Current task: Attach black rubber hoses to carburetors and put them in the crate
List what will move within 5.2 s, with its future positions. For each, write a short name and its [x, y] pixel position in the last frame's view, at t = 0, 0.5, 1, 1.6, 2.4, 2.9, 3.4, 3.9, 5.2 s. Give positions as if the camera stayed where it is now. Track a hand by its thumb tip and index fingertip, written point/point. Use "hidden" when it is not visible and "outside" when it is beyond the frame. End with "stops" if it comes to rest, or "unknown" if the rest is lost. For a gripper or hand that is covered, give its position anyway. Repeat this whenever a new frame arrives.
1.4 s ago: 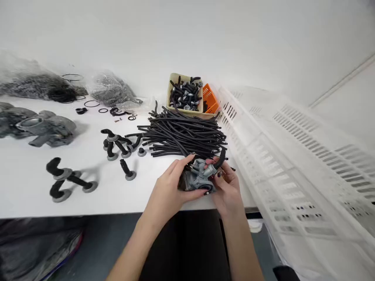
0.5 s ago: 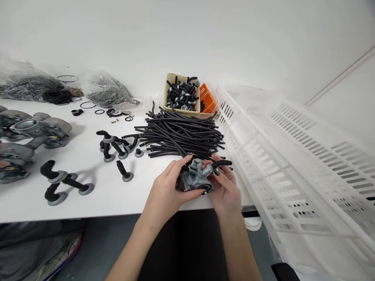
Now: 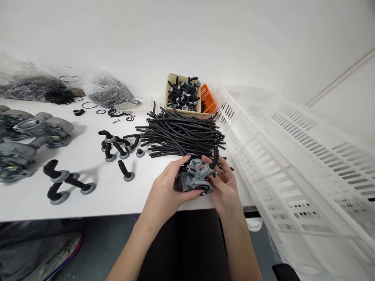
gray metal carburetor: [195, 176] [199, 180] [195, 178] [199, 181] [194, 177] [194, 178] [194, 179] [192, 179] [192, 188]
left hand: [195, 186]/[190, 158] [203, 192]/[199, 161] [196, 187]/[191, 159] [204, 193]/[197, 163] [195, 186]/[188, 158] [196, 190]/[189, 160] [195, 189]/[190, 160] [195, 193]/[187, 162] [196, 215]/[193, 164]
right hand: [209, 170]/[213, 155] [207, 171]/[212, 156] [216, 169]/[215, 156] [210, 171]/[213, 155] [210, 171]/[214, 159] [207, 175]/[212, 157] [208, 165]/[208, 162] [228, 167]/[216, 148] [275, 134]/[281, 115]

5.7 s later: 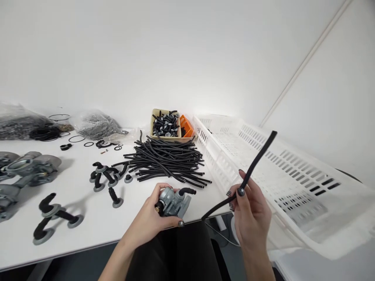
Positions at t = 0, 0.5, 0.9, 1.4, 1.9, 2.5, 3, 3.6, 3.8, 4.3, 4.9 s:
gray metal carburetor: [173, 203] [154, 194] [153, 194] [153, 193] stops
long black rubber hose: [244, 184] [244, 194] [237, 203] [240, 204] [236, 206] [231, 220] [220, 204] [219, 200] [220, 208] [221, 220] [211, 222]
left hand: [179, 217]/[173, 190] [159, 190]/[151, 178] [159, 190]/[153, 178] [155, 188]/[153, 177] [156, 189]/[153, 177] [158, 185]/[148, 180] [155, 187]/[148, 180] [156, 187]/[149, 180] [157, 187]/[149, 180] [158, 187]/[148, 181] [160, 187]/[150, 181]
right hand: [240, 188]/[240, 172] [219, 197]/[224, 187] [199, 193]/[193, 195] [179, 195]/[177, 211] [176, 201]/[175, 214] [174, 198]/[175, 213] [176, 195]/[177, 214] [174, 198]/[174, 215] [173, 201]/[173, 216] [173, 198]/[172, 212] [170, 201]/[169, 212]

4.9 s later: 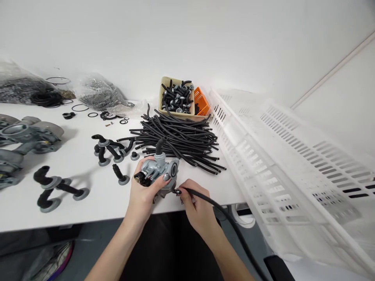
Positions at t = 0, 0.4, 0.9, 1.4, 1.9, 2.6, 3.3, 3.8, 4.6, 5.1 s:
gray metal carburetor: [160, 175] [162, 178] [160, 186] [161, 190] [160, 193] [164, 200] [162, 178] [161, 178] [160, 179] [164, 178]
long black rubber hose: [230, 219] [219, 174] [186, 168] [178, 173] [175, 174] [157, 175] [168, 195] [172, 191] stops
left hand: [169, 173]/[158, 163] [159, 176]/[161, 158] [136, 169]/[161, 160] [137, 169]/[165, 165] [139, 163]/[163, 166] [153, 170]/[156, 176] [161, 170]/[157, 160] [164, 173]/[154, 164] [161, 173]/[155, 163] [163, 173]/[157, 160]
right hand: [180, 187]/[178, 199] [181, 187]/[190, 187] [174, 194]/[186, 184] [169, 203]/[180, 187] [169, 215]/[191, 167] [173, 233]/[186, 157] [193, 205]/[189, 202] [190, 199]/[178, 198] [187, 194]/[179, 196] [171, 196]/[181, 162]

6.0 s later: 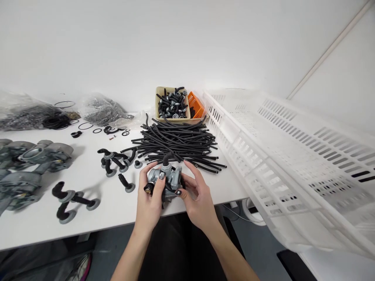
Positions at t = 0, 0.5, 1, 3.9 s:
gray metal carburetor: [166, 180] [164, 181] [162, 193] [223, 95]
long black rubber hose: [171, 190] [167, 192] [163, 214] hidden
left hand: [162, 173]/[158, 165] [159, 171]/[156, 163] [145, 167]/[172, 169] unknown
right hand: [178, 188]/[183, 161] [176, 187]/[183, 160] [176, 163]/[170, 149] [223, 106]/[221, 103]

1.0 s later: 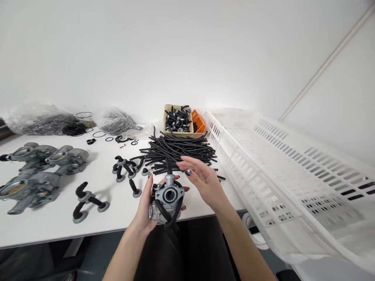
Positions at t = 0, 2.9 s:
gray metal carburetor: [168, 198] [223, 115]
right hand: [184, 170]/[179, 159] [223, 123]/[222, 120]

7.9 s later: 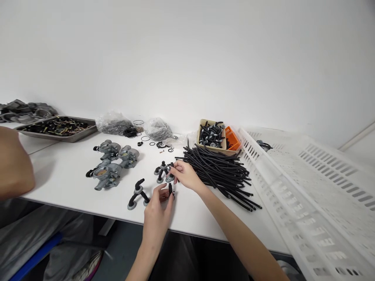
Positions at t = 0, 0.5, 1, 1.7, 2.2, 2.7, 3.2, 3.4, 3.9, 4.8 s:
left hand: [172, 193]/[167, 186] [171, 195]/[165, 186] [171, 193]/[164, 184] [170, 189]/[165, 181] [170, 188]/[165, 180] [170, 188]/[165, 180] [172, 192]/[166, 184] [173, 194]/[167, 185] [137, 159]/[135, 154] [158, 165]/[162, 157]
right hand: [168, 168]/[175, 172] [164, 175]/[168, 180] [163, 181]/[160, 178] [165, 180]/[165, 176] [166, 178]/[164, 174] [166, 178]/[165, 174] [168, 181]/[168, 177] stops

